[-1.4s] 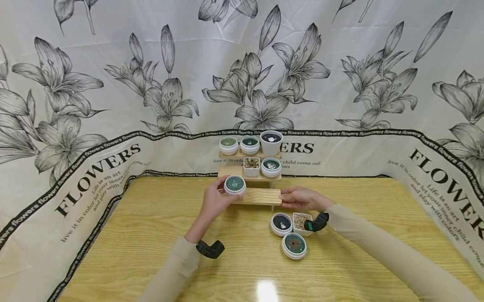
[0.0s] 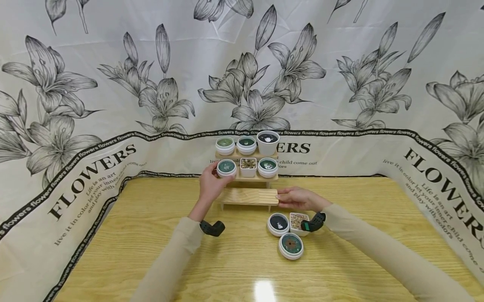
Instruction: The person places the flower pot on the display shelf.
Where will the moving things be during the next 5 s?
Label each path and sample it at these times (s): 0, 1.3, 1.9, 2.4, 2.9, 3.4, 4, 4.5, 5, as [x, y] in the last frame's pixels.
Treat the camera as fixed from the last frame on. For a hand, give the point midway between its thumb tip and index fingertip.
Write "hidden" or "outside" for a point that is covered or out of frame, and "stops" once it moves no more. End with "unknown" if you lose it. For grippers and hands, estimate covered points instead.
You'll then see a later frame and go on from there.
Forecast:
left hand: [235, 168] [232, 166] [232, 174] [236, 181] [247, 191] [264, 202] [276, 215] [283, 221] [285, 221]

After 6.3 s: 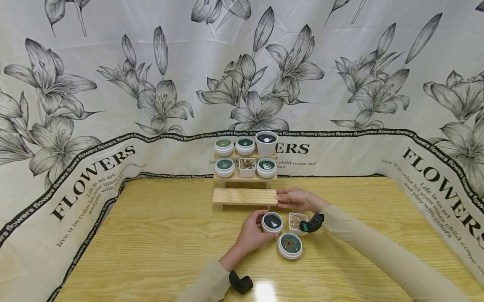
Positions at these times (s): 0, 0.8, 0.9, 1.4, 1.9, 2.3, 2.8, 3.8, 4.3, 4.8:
round white pot with black top: [272, 223] [267, 220] [267, 219] [266, 211] [265, 206] [268, 201] [267, 197] [267, 192] stops
left hand: [280, 221] [275, 219] [275, 218] [274, 210] [274, 205] [276, 200] [276, 196] [273, 191] [272, 193] [271, 201]

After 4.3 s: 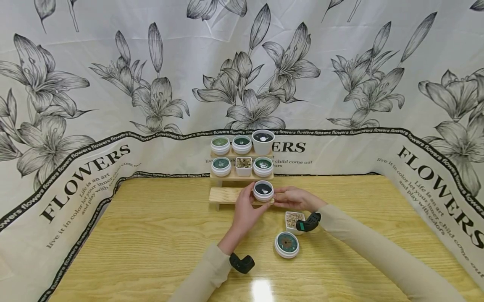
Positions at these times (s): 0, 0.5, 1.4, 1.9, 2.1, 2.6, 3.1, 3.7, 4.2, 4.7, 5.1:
round white pot with green and red top: [287, 245] [287, 245] [287, 245] [287, 245] [287, 245] [287, 245] [287, 244] [287, 245] [286, 246] [275, 239] [265, 233]
left hand: [269, 192] [268, 200] [287, 231] [291, 243] [292, 243] [293, 244] [294, 244] [295, 244] [294, 244] [283, 237] [273, 232]

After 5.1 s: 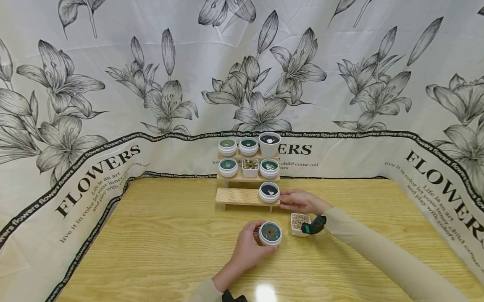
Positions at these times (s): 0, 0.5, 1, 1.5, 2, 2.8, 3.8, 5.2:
round white pot with green and red top: [271, 234] [261, 223] [255, 209] [251, 199] [250, 195] [248, 192] stops
left hand: [279, 233] [269, 221] [263, 207] [260, 198] [258, 194] [255, 191] [253, 189] [291, 222]

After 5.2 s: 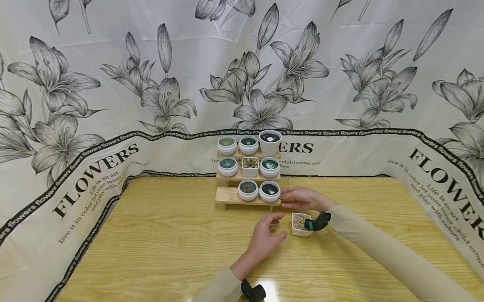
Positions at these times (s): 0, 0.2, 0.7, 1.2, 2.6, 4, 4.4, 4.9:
square white pot with pebbles: [302, 223] [302, 223] [301, 223] [301, 223] [275, 223] [230, 209] [224, 199] [224, 190]
left hand: [292, 222] [296, 224] [302, 223] [305, 222] [279, 223] [235, 210] [228, 199] [228, 191]

